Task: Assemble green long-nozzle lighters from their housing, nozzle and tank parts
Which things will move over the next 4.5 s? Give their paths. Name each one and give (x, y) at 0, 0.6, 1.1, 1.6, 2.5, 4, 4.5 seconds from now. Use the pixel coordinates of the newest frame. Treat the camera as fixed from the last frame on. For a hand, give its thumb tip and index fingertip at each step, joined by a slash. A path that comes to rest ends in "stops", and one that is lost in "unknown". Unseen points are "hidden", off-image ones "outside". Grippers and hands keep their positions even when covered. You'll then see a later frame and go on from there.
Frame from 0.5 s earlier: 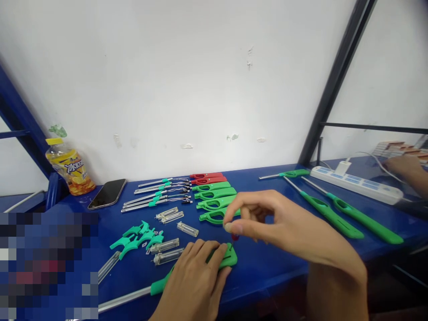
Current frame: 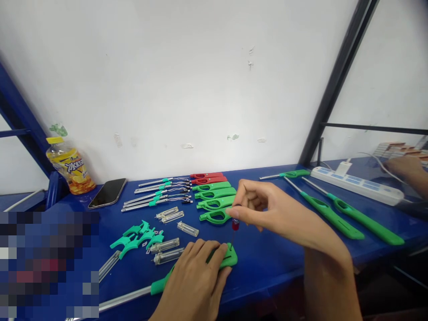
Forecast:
small screwdriver with red and clear handle: (235, 225) (237, 229) (235, 230) (235, 230) (231, 234) hidden hidden
left hand: (222, 265)/(230, 247) (222, 264)/(230, 246) (223, 266)/(231, 249) (222, 266)/(230, 248) (227, 269)/(229, 249) (238, 274)/(226, 254) (238, 273)/(226, 253)
right hand: (224, 216)/(237, 215) (225, 227)/(231, 224) (224, 227)/(236, 221) (225, 223)/(233, 229) (222, 229)/(231, 228) unknown

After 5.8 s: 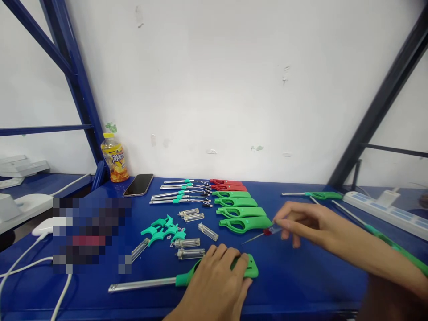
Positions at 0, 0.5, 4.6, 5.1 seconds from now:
green long-nozzle lighter: (189, 278) (188, 277) (249, 240) (252, 241)
small screwdriver with red and clear handle: (267, 232) (256, 254) stops
right hand: (275, 222)/(274, 230) (265, 244)/(269, 243) (247, 210)/(247, 225) (252, 205)/(255, 222)

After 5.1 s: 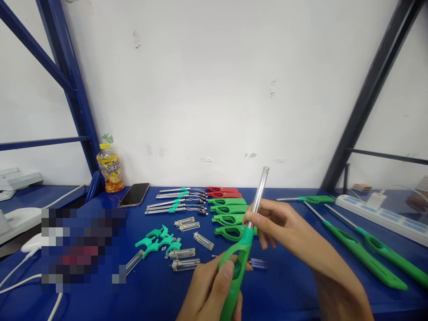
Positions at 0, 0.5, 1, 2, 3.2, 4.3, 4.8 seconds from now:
green long-nozzle lighter: (243, 249) (243, 247) (236, 248) (230, 241) (232, 239) stops
right hand: (241, 213)/(246, 229) (242, 215)/(248, 230) (234, 218)/(242, 234) (227, 214)/(232, 226) (227, 215)/(231, 223) (227, 223)/(234, 234) (227, 221)/(235, 234)

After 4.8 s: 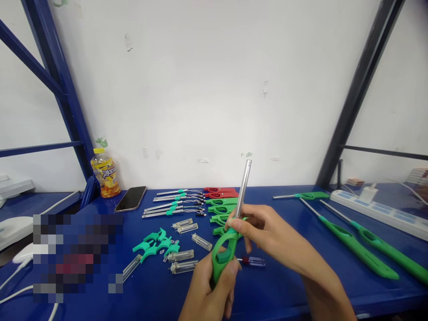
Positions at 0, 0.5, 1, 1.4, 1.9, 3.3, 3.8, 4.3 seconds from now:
green long-nozzle lighter: (231, 236) (231, 237) (231, 237) (231, 237) (231, 237) hidden (309, 235) (309, 235)
green housing cover half: (220, 231) (220, 231) (220, 231) (220, 231) (220, 231) (220, 231) (220, 231) (236, 233)
left hand: (239, 256)/(237, 271) (237, 255)/(237, 272) (227, 270)/(236, 271) (228, 265)/(236, 271) (230, 265)/(236, 271) (230, 252)/(236, 249) (239, 261)/(244, 270) (172, 207)/(176, 213)

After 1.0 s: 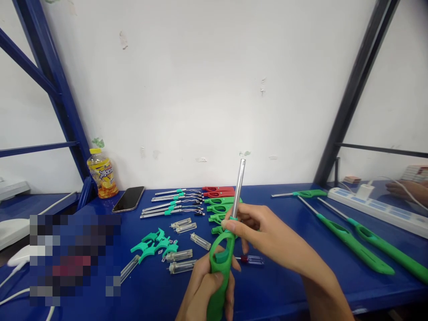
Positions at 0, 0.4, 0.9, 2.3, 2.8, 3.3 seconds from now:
green long-nozzle lighter: (228, 236) (229, 236) (228, 237) hidden (307, 232) (307, 232)
green housing cover half: (217, 230) (217, 230) (217, 230) (217, 230) (217, 230) (234, 233)
left hand: (225, 269)/(234, 270) (226, 265)/(234, 269) (228, 264)/(235, 269) (228, 251)/(234, 248) (237, 260)/(243, 269) (169, 207)/(174, 213)

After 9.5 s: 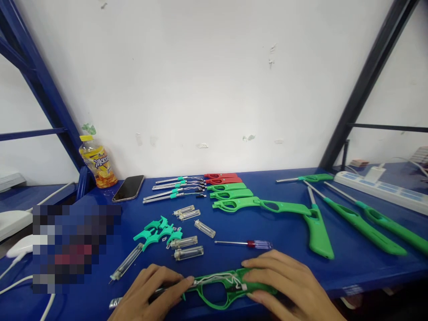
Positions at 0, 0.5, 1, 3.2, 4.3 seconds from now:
metal nozzle with teal collar and wires: hidden hidden (176, 285) (165, 289) (167, 288)
teal plastic trigger: (152, 238) (152, 238) (152, 238) (222, 286) hidden
right hand: (251, 297)/(244, 283) (250, 294)/(246, 283) (245, 285)/(246, 281) (240, 284)/(240, 287) (241, 277)/(245, 282)

